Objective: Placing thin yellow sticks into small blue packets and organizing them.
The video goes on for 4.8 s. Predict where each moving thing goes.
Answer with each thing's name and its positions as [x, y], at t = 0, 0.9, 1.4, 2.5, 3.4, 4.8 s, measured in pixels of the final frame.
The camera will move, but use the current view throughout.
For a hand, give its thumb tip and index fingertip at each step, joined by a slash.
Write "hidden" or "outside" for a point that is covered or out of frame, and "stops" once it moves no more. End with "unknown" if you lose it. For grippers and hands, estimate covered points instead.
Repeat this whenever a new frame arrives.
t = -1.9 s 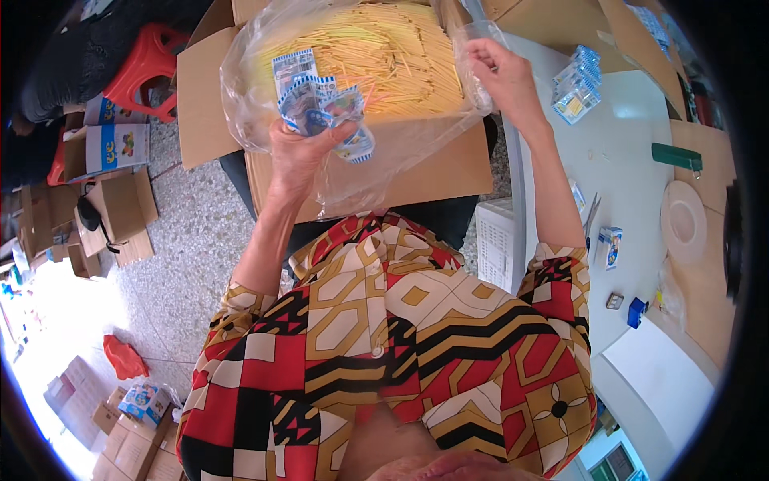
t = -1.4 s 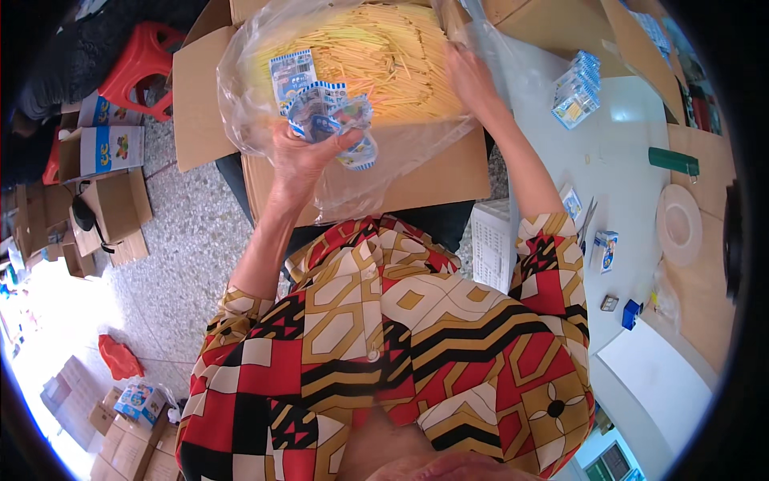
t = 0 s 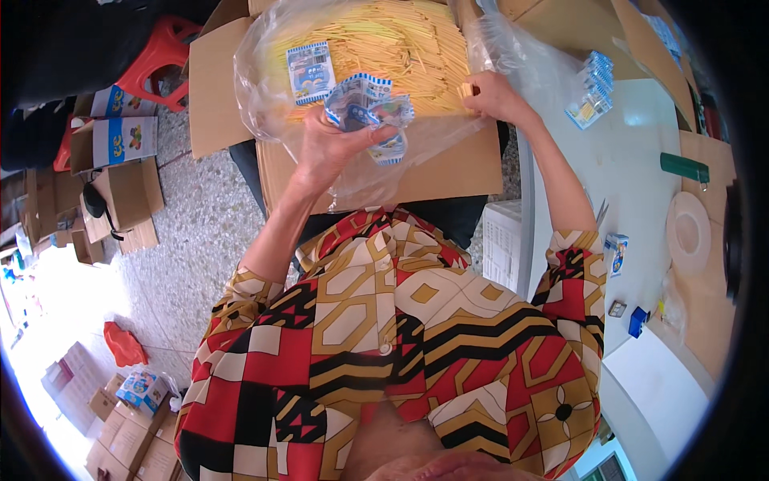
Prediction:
small blue packet: [390, 127] [396, 130] [398, 121] [479, 83] [587, 111] [587, 111]
small blue packet: hidden hidden hidden [385, 84] [387, 94] [408, 117]
small blue packet: [356, 102] [370, 103] [362, 93] [350, 70] [354, 76] [380, 122]
bunch of thin yellow sticks: [466, 91] [423, 87] [417, 84] hidden hidden hidden
left hand: [388, 130]/[381, 104] [396, 127]/[392, 111] [401, 119]/[395, 95] [373, 77]/[387, 70] [391, 95]/[386, 78] [405, 141]/[395, 129]
right hand: [465, 99]/[470, 97] [415, 102]/[408, 90] [428, 87]/[412, 63] [521, 84]/[513, 70] [604, 105]/[610, 100] [434, 126]/[441, 117]

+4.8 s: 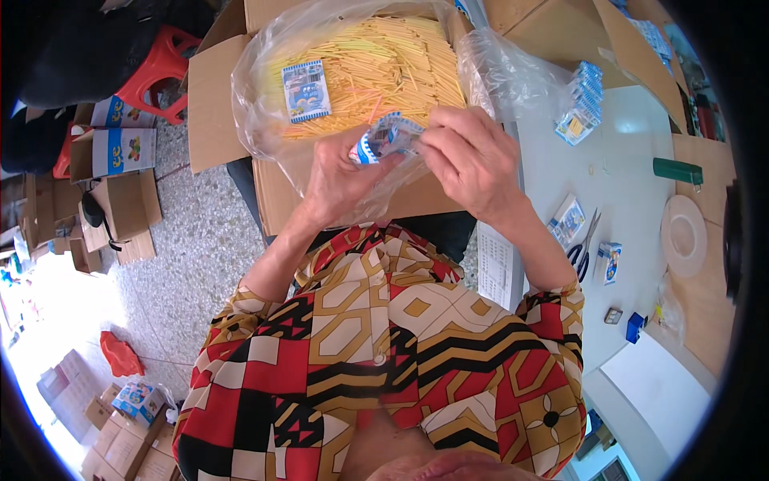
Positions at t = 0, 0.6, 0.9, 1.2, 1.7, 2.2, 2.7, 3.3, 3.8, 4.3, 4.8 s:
small blue packet: [400, 136] [407, 161] [403, 157] [410, 175] [396, 136] [370, 104] [359, 110] [358, 112] [365, 113] [386, 120] [387, 123]
small blue packet: [374, 141] [386, 156] [378, 156] [390, 181] [374, 129] [343, 104] [328, 113] [326, 114] [330, 114] [352, 119] [360, 119]
bunch of thin yellow sticks: hidden hidden hidden hidden hidden hidden hidden hidden [428, 74] [462, 53] [432, 99]
left hand: [397, 160]/[388, 148] [410, 171]/[396, 164] [403, 169]/[391, 162] [405, 185]/[397, 176] [404, 146]/[395, 134] [380, 121]/[374, 101] [364, 126]/[357, 108] [364, 128]/[359, 108] [369, 131]/[365, 110] [382, 134]/[375, 112] [394, 137]/[389, 116]
right hand: [425, 145]/[431, 137] [437, 163]/[428, 152] [429, 175]/[430, 164] [436, 181]/[433, 176] [412, 139]/[413, 130] [425, 41]/[422, 31] [397, 26]/[394, 17] [397, 25]/[391, 18] [421, 76]/[419, 77] [455, 54]/[449, 51] [431, 106]/[429, 96]

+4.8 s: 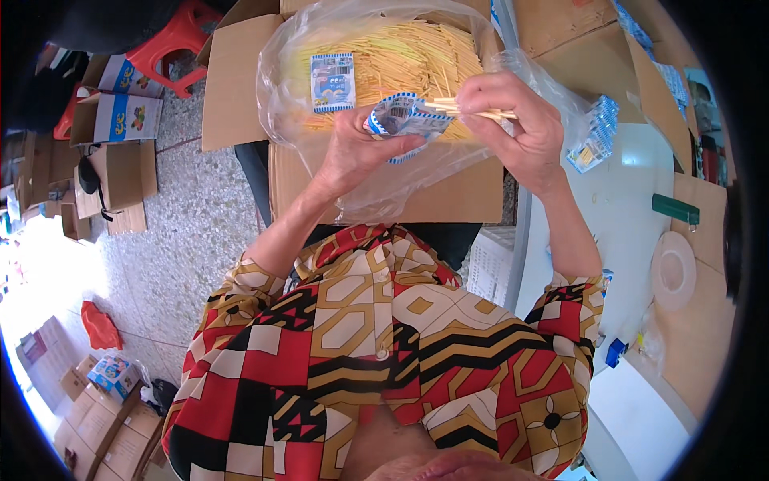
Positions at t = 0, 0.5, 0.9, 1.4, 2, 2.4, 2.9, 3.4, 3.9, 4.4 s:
small blue packet: [421, 125] [419, 127] [426, 143] [438, 138] [444, 131] [587, 137] [585, 159] [590, 156] stops
small blue packet: [388, 117] [391, 121] [398, 145] [401, 136] [395, 120] [403, 116] [391, 120] [403, 128] [413, 132] [425, 140]
bunch of thin yellow sticks: [469, 109] [485, 111] [479, 115] [474, 114] [451, 113] hidden hidden hidden hidden hidden
left hand: [419, 139]/[417, 118] [417, 140]/[412, 120] [411, 152]/[406, 137] [421, 156]/[411, 139] [432, 146]/[429, 123] [417, 123]/[424, 123] [402, 122]/[402, 109] [420, 136]/[410, 135] [426, 150]/[414, 145] [433, 155]/[428, 149]
right hand: [465, 116]/[468, 106] [480, 116]/[480, 105] [472, 118]/[469, 116] [459, 128]/[460, 122] [470, 134]/[460, 113] [582, 145]/[579, 134] [591, 160]/[592, 156] [595, 142]/[608, 134] [433, 140]/[431, 105] [441, 135]/[443, 118]

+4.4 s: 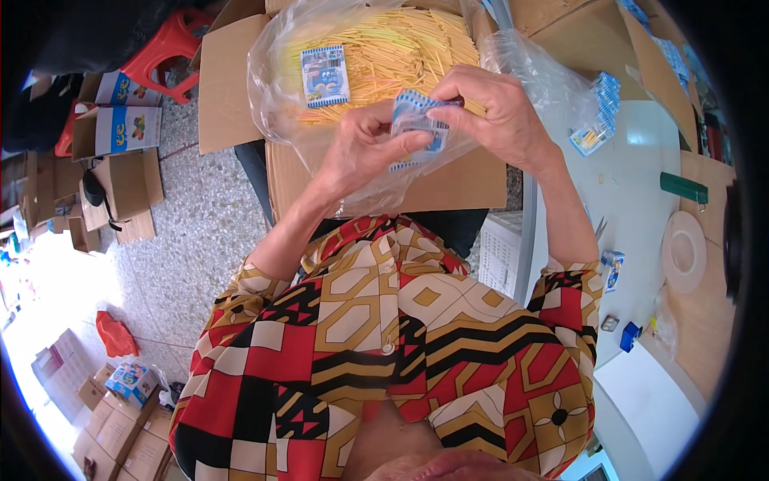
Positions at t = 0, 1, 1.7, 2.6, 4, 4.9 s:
small blue packet: [419, 129] [424, 124] [393, 122] [394, 121] [420, 118] [423, 116]
bunch of thin yellow sticks: hidden hidden hidden [464, 17] [460, 77] [466, 69]
left hand: [429, 143]/[424, 137] [415, 143]/[405, 141] [394, 133]/[389, 130] [397, 133]/[392, 132] [409, 139]/[399, 132] [413, 134]/[406, 126]
right hand: [434, 123]/[436, 104] [440, 134]/[443, 119] [457, 21]/[449, 10] [466, 21]/[465, 18] [452, 86]/[447, 78] [457, 76]/[452, 71]

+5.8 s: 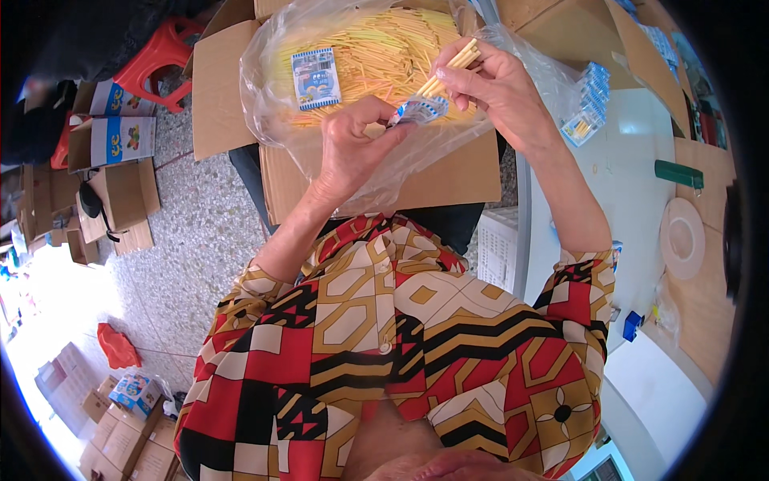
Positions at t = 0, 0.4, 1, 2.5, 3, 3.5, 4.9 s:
small blue packet: [418, 113] [411, 113] [413, 112] [456, 103] [545, 118] [569, 123] [578, 131]
bunch of thin yellow sticks: [448, 70] [443, 78] [422, 78] hidden hidden hidden hidden
left hand: [405, 129]/[390, 121] [408, 128]/[402, 118] [399, 105]/[412, 107] [441, 117]/[440, 102] [432, 132]/[433, 110] [317, 84]/[315, 76] [298, 76]/[287, 72]
right hand: [440, 76]/[437, 72] [431, 91]/[430, 81] [440, 75]/[421, 56] [456, 113]/[449, 103] [534, 124]/[530, 110] [573, 127]/[575, 125] [421, 109]/[419, 99]

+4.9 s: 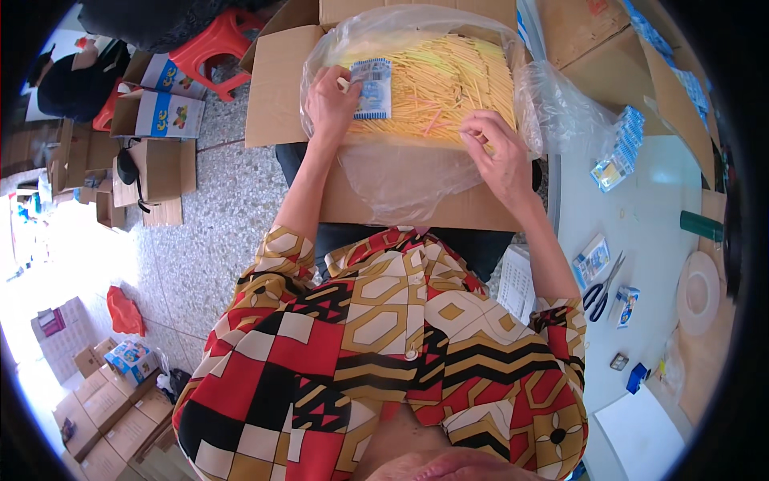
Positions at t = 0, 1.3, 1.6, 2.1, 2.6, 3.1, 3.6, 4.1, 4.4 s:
stack of empty blue packets: [370, 89] [428, 136] [430, 131] [432, 135] [435, 133] [420, 131] [419, 136] stops
left hand: [355, 86]/[345, 81] [438, 133]/[458, 129] [439, 128]/[457, 123] [438, 133]/[446, 117] [442, 137]/[443, 116] [438, 142]/[430, 115] [440, 151]/[432, 129] [439, 156]/[436, 142] [441, 149]/[437, 134]
right hand: [468, 136]/[468, 126] [449, 112]/[452, 111] [453, 110]/[453, 99] [457, 119]/[459, 109] [461, 120]/[467, 118] [469, 136]/[471, 109] [458, 159]/[456, 145] [457, 160]/[456, 150] [470, 131]/[471, 124]

